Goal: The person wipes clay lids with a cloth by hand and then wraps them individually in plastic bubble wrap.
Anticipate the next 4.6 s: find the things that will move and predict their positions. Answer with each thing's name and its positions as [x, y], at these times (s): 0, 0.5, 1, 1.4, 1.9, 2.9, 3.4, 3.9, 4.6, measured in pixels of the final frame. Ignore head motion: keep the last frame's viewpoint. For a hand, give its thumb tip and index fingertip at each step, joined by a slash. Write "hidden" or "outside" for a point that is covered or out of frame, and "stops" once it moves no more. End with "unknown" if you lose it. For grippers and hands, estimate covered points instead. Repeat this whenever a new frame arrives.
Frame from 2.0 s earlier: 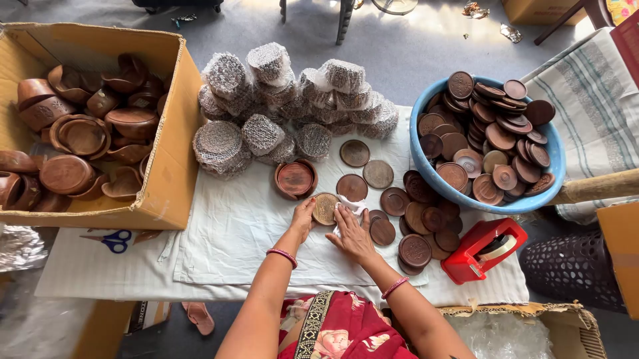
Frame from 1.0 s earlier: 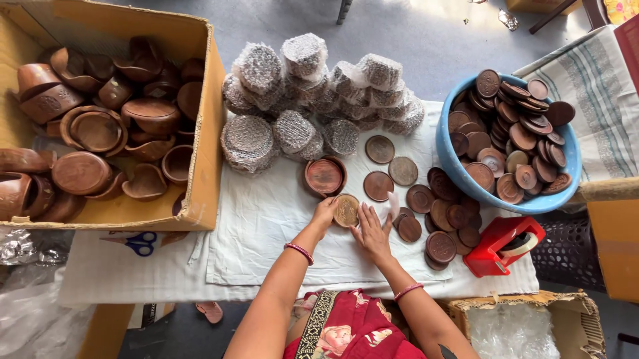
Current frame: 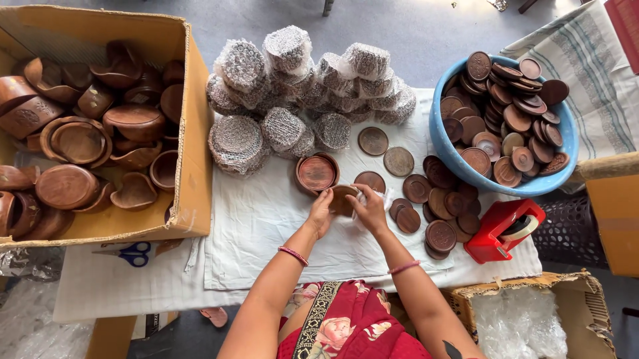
right hand: [349, 197]/[353, 186] [329, 219]/[336, 189] [333, 214]/[344, 188] [326, 231]/[332, 199] [336, 218]/[346, 189] [329, 229]/[335, 196] [328, 231]/[332, 197] [330, 223]/[339, 191] [331, 234]/[336, 201]

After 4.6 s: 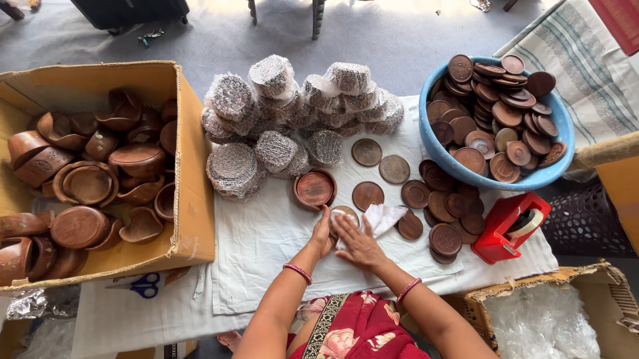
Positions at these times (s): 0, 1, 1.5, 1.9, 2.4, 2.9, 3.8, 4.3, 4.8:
tan clay lid: [343, 220] [340, 220] [338, 223] [338, 221] [339, 222] [321, 189] [316, 185] stops
grey-brown clay lid: [394, 169] [394, 169] [394, 169] [394, 169] [394, 169] [394, 169] [403, 167] [355, 216] [348, 216]
white wiping cloth: [380, 218] [384, 218] [385, 219] [383, 220] [382, 221] [379, 213] [390, 205] [369, 228] [358, 243]
left hand: [323, 205]/[343, 211] [325, 205]/[344, 210] [324, 207]/[343, 210] [324, 206]/[342, 209] [328, 208]/[344, 210] [334, 200]/[329, 184] [327, 205]/[330, 183] [346, 212]/[356, 211] [341, 213]/[346, 209]
right hand: [333, 253]/[334, 220] [337, 238]/[347, 208] [334, 240]/[339, 210] [333, 241]/[342, 213] [333, 249]/[334, 219] [388, 187]/[387, 170] [396, 172]/[396, 165] [366, 198]/[358, 189] [353, 237]/[358, 211]

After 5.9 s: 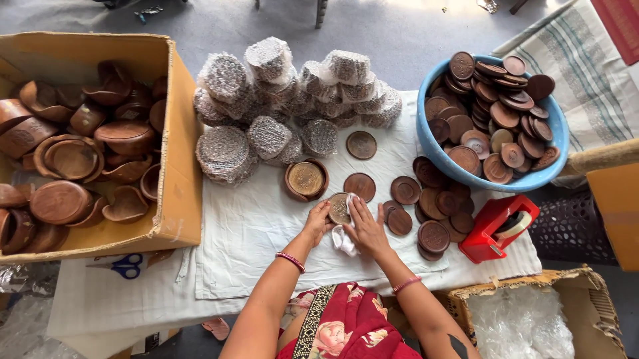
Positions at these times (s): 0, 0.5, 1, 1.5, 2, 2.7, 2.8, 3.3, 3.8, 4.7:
grey-brown clay lid: [340, 208] [341, 211] [346, 207] [344, 206] [341, 201] [342, 203] [339, 202] [333, 202] [326, 201] [327, 198]
white wiping cloth: [344, 237] [344, 241] [344, 244] [358, 237] [345, 232] [350, 228] [347, 227] [339, 242] [331, 248] [323, 247]
left hand: [329, 202]/[336, 200] [326, 202]/[334, 201] [328, 202]/[335, 200] [326, 198]/[334, 197] [338, 193]/[342, 191] [321, 187]/[349, 183] [320, 185]/[348, 180] [310, 182]/[337, 179] [306, 178]/[340, 176] [314, 182]/[342, 184]
right hand: [344, 225]/[352, 200] [346, 232]/[349, 208] [340, 236]/[342, 210] [329, 231]/[329, 206] [342, 202]/[347, 182] [351, 182]/[355, 163] [343, 184]/[352, 163] [320, 205]/[327, 176] [321, 212]/[326, 178] [325, 217]/[334, 185]

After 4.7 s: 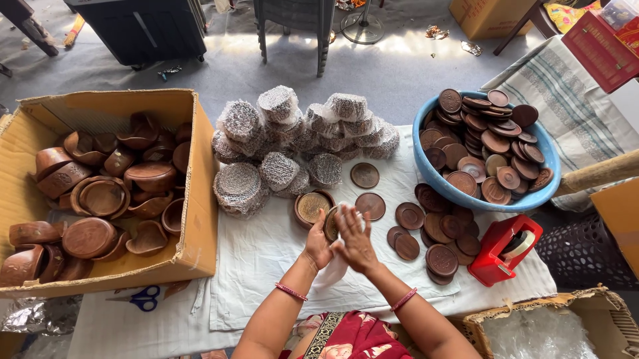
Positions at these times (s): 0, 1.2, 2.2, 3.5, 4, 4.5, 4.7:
right hand: [331, 243]/[338, 211] [330, 242]/[342, 212] [321, 258]/[324, 220] [336, 235]/[343, 204] [336, 237]/[342, 206] [322, 253]/[325, 216] [339, 222]/[347, 197]

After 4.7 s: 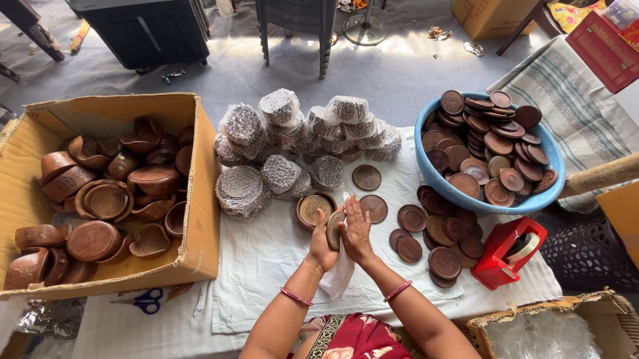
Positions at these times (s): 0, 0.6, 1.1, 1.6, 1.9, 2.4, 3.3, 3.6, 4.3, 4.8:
grey-brown clay lid: [335, 229] [334, 233] [329, 229] [332, 229] [317, 211] stops
white wiping cloth: [337, 274] [335, 274] [334, 282] [345, 270] [344, 270] [362, 219] [381, 209] stops
bubble wrap sheet: hidden hidden hidden hidden hidden hidden hidden hidden [551, 327] [501, 313]
left hand: [314, 208]/[348, 203] [318, 217]/[324, 214] [316, 214]/[331, 205] [331, 221]/[329, 219] [327, 224]/[324, 211] [321, 234]/[324, 215] [324, 232]/[326, 213] [320, 229]/[315, 201] [406, 271]/[409, 248] [470, 307]/[475, 305]
right hand: [339, 223]/[348, 198] [339, 226]/[340, 216] [336, 231]/[333, 215] [349, 223]/[348, 217] [344, 237]/[352, 224] [363, 217]/[367, 197] [514, 358]/[530, 352] [564, 352]/[566, 349] [512, 286]/[516, 290] [464, 315]/[476, 308]

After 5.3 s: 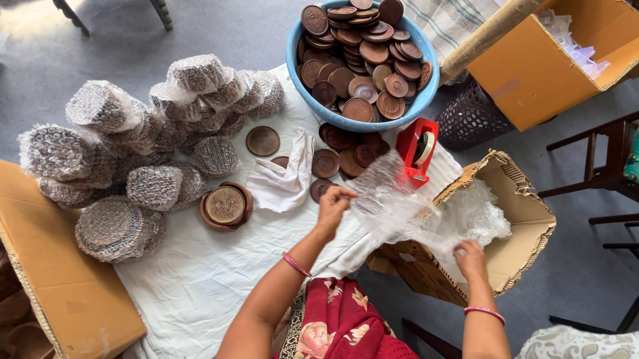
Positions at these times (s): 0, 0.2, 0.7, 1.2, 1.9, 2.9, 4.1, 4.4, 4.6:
bubble wrap sheet: [397, 209] [388, 213] [329, 212] [257, 222] [265, 212] [233, 197] [253, 197] [223, 187] [216, 192]
left hand: [350, 200]/[355, 197] [333, 199]/[340, 188] [285, 203]/[294, 182] [221, 235]/[206, 220] [235, 211]/[212, 201] [201, 212]/[203, 209] [207, 225]/[205, 214] [219, 221]/[169, 203] [214, 228]/[168, 207]
right hand: [454, 253]/[455, 248] [474, 255]/[478, 238] [371, 208]/[375, 194] [285, 203]/[283, 195] [247, 222]/[246, 213] [255, 192]/[255, 188] [284, 142]/[285, 139] [256, 176]/[255, 169] [236, 212]/[231, 189]

